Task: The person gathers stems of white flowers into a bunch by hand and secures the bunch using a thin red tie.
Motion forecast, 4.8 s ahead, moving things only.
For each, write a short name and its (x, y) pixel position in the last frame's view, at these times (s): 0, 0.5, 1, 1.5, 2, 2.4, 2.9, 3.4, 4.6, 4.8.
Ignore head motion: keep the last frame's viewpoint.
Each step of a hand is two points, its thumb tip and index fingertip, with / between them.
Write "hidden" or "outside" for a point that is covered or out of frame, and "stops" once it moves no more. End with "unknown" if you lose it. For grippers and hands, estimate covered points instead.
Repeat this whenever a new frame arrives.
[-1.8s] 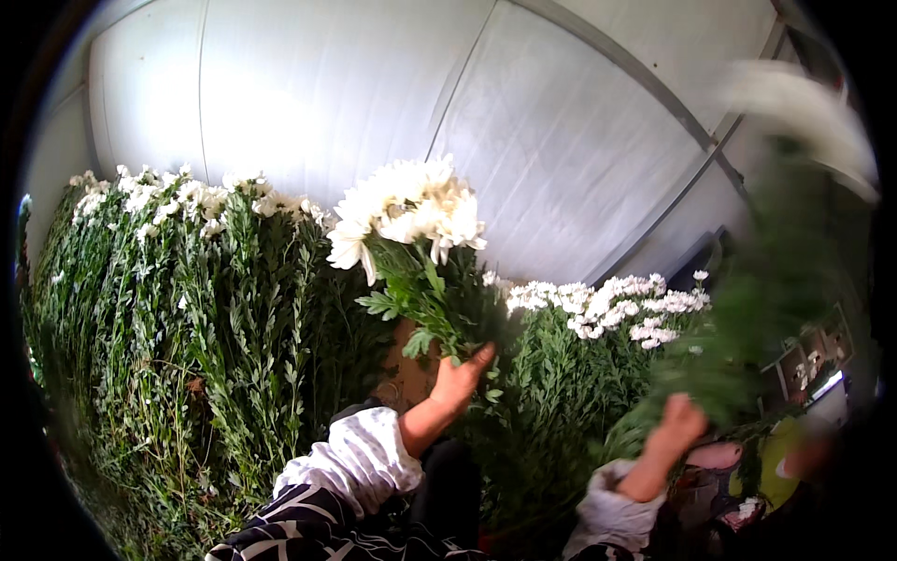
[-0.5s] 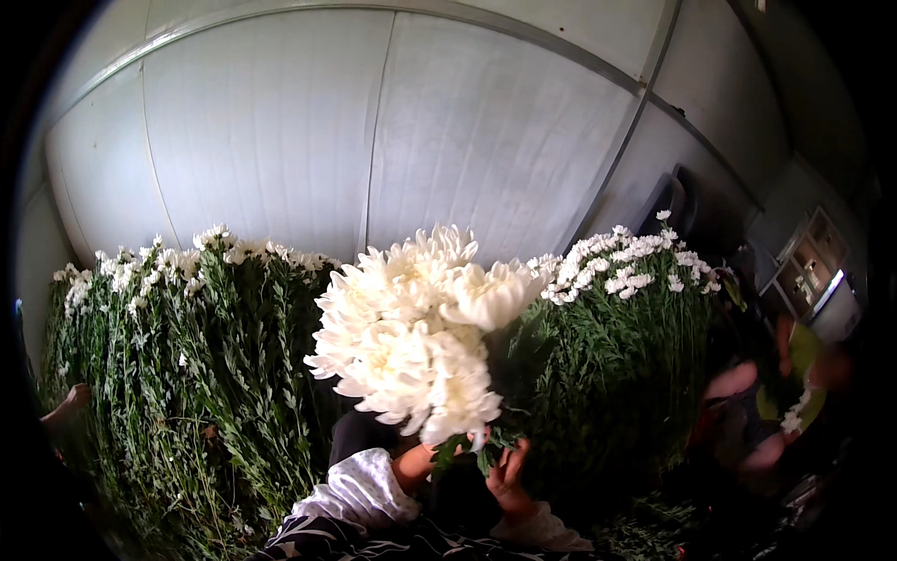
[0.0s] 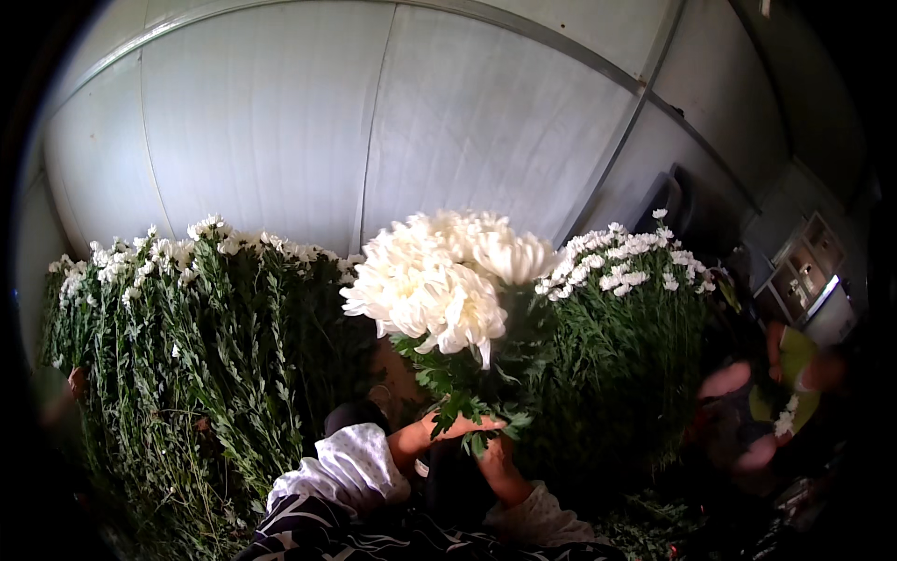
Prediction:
bunch of white flowers: (455, 351) (357, 249) (346, 117) (477, 403) (470, 405) (438, 395) (440, 393) (435, 379) (462, 363) (451, 356)
thin red tie: hidden hidden hidden hidden hidden hidden hidden (492, 508) (563, 504) (526, 451)
left hand: (490, 423)/(494, 421) (351, 229)/(359, 222) (411, 103)/(419, 93) (437, 439)/(429, 396) (398, 444)/(401, 421) (396, 437)/(397, 423) (399, 439)/(392, 422) (390, 431)/(391, 417) (406, 427)/(408, 415) (389, 421)/(397, 411)
right hand: (470, 434)/(473, 424) (530, 449)/(553, 429) (475, 410)/(503, 379) (435, 421)/(436, 407) (447, 415)/(448, 406) (472, 461)/(471, 445) (478, 517)/(478, 520) (486, 510)/(483, 522) (559, 485)/(550, 488) (528, 457)/(521, 458)

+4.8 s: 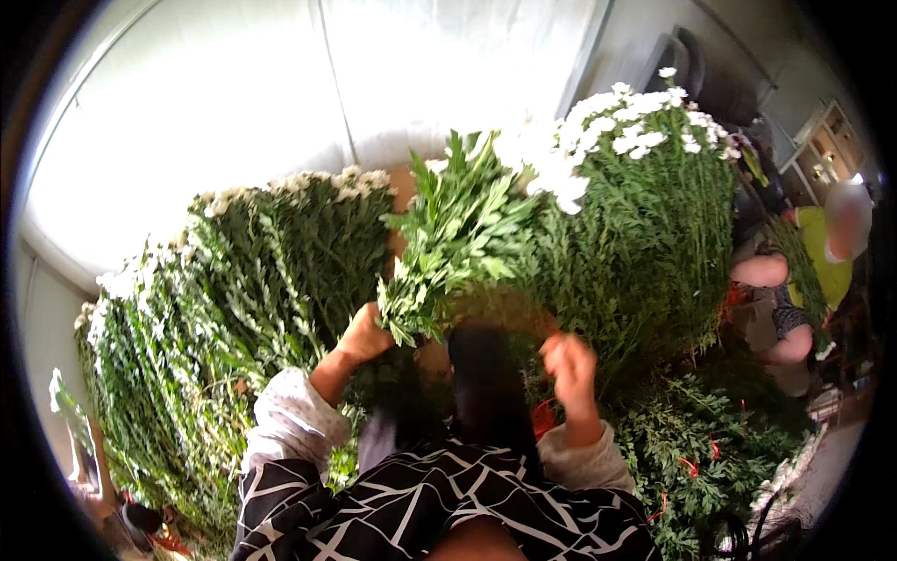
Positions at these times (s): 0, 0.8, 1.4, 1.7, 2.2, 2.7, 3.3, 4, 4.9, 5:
bunch of white flowers: (455, 245) (516, 300) (551, 294) (536, 312) (536, 315) (533, 304) (578, 302) (558, 293) stops
thin red tie: (549, 344) (409, 282) (454, 271) (494, 282) (477, 312) (461, 283) (556, 304) (457, 303) (474, 326) (468, 321)
left hand: (402, 329)/(408, 316) (455, 355)/(442, 338) (482, 350)/(484, 336) (468, 369)/(465, 321) (466, 361)/(463, 330) (470, 315)/(474, 319) (487, 336)/(490, 335) (460, 307)/(465, 319) (446, 291)/(451, 302) (446, 286)/(454, 300)
right hand: (553, 351)/(545, 352) (468, 387)/(470, 382) (458, 298)/(461, 298) (479, 301)/(477, 305) (470, 332)/(473, 332) (497, 341)/(500, 330) (486, 315)/(489, 312) (472, 320)/(483, 319) (502, 364)/(507, 370) (495, 359)/(497, 358)

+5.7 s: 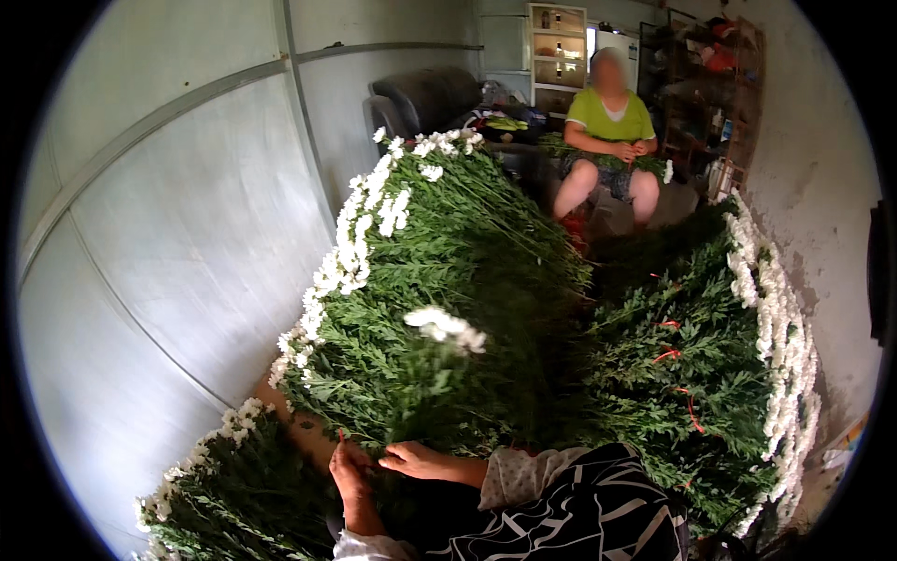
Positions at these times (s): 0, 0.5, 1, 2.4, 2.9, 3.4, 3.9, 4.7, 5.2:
bunch of white flowers: (421, 393) (424, 397) (426, 396) (426, 401) (435, 410) (435, 394) (107, 500) hidden hidden
thin red tie: (362, 454) (406, 446) (389, 446) (416, 458) (402, 463) (417, 458) (139, 534) hidden hidden
left hand: (347, 446)/(360, 454) (399, 470)/(398, 465) (393, 466)/(398, 467) (400, 461)/(394, 457) (378, 470)/(381, 470) (425, 495)/(378, 465) unknown
right hand: (382, 461)/(396, 462) (395, 456)/(406, 466) (410, 444)/(418, 458) (404, 457)/(401, 452) (420, 464)/(421, 461) (416, 431)/(423, 433) (227, 536)/(199, 504) (259, 483)/(252, 468) (310, 406)/(314, 413)

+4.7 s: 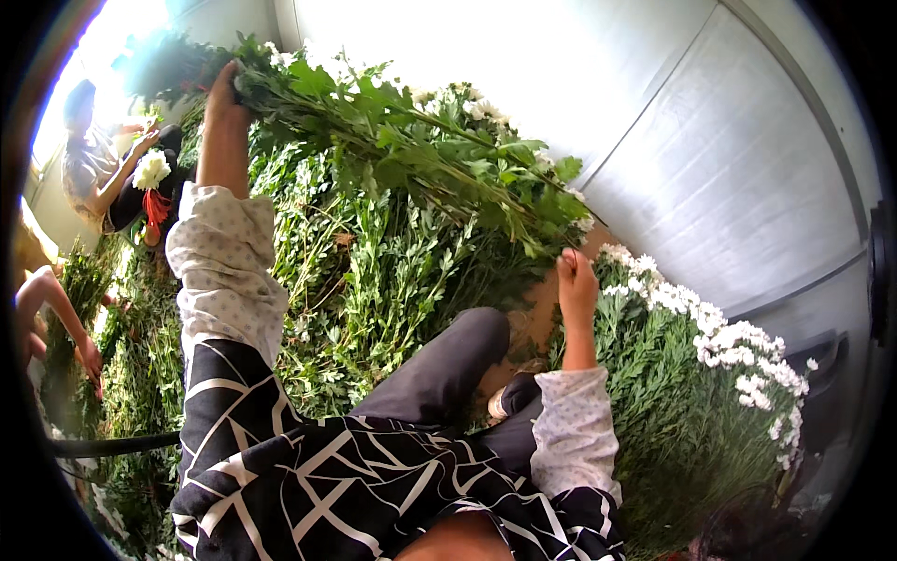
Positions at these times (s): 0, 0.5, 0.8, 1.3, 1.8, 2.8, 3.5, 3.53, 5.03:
bunch of white flowers: (343, 119) (346, 127) (285, 183) (142, 318) (138, 421) hidden hidden hidden hidden
thin red tie: (203, 91) (294, 117) (283, 190) (126, 337) (139, 448) hidden hidden hidden hidden
left hand: (239, 58)/(255, 54) (329, 106)/(332, 107) (304, 173)/(305, 173) (132, 305)/(136, 314) (135, 334)/(133, 344) (613, 349)/(612, 353) (609, 338)/(610, 341) (609, 338)/(609, 342) (610, 345)/(608, 350)
right hand: (559, 260)/(571, 252) (612, 309)/(602, 310) (559, 279)/(561, 276) (513, 285)/(518, 284) (573, 326)/(578, 325) (601, 398)/(606, 401) (600, 395)/(611, 397) (599, 389)/(611, 391) (599, 383)/(606, 389)

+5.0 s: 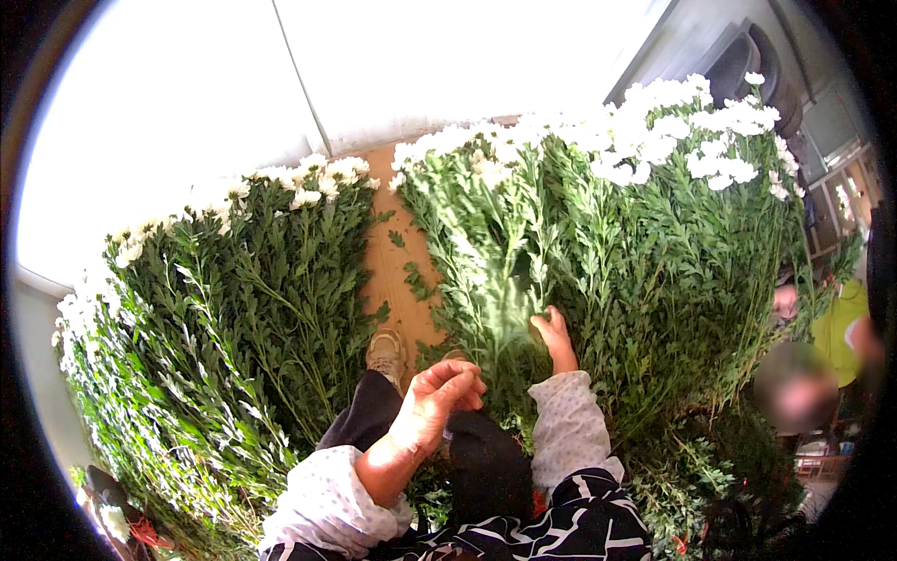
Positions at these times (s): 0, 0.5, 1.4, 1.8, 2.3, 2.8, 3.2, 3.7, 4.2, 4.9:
bunch of white flowers: hidden (612, 268) (311, 302) (314, 291) (351, 259) (373, 228) (383, 217) (289, 297) (290, 282) (308, 285)
left hand: (472, 373)/(479, 374) (470, 360)/(478, 359) (354, 323)/(368, 326) (361, 321)/(375, 324) (409, 303)/(416, 305) (398, 284)/(424, 291) (404, 288)/(414, 286) (348, 321)/(354, 318) (349, 311)/(362, 311) (362, 311)/(364, 303)
right hand: (536, 316)/(552, 305) (591, 320)/(582, 326) (469, 307)/(470, 304) (480, 287)/(488, 281) (508, 306)/(512, 306) (495, 327)/(505, 311) (470, 332)/(478, 311) (440, 309)/(446, 302) (454, 310)/(451, 307) (424, 341)/(419, 321)

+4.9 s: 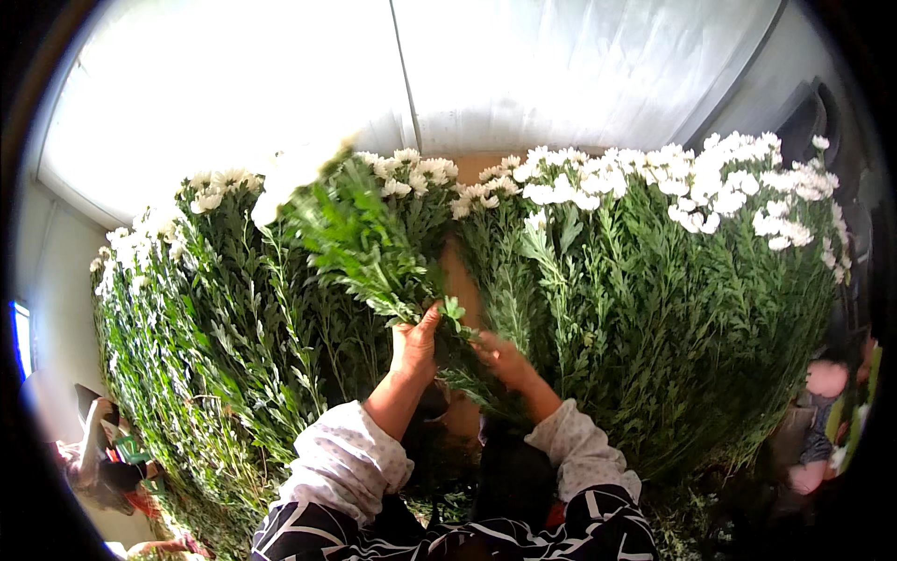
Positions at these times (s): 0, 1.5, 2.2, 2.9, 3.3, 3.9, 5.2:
bunch of white flowers: (385, 273) (351, 335) (305, 421) (431, 306) (423, 293) (452, 275) (404, 307)
single white flower stem: hidden (749, 334) (717, 398) hidden hidden hidden hidden
left hand: (438, 306)/(441, 300) (457, 405)/(468, 384) (54, 296)/(73, 279) (480, 338)/(483, 335) (469, 336)/(472, 332) (509, 333)/(511, 324) (460, 332)/(456, 325)
right hand: (482, 347)/(481, 327) (665, 377)/(664, 354) (665, 454)/(658, 467) (625, 361)/(631, 362) (586, 334)/(599, 333) (591, 400)/(607, 378) (558, 334)/(568, 330)

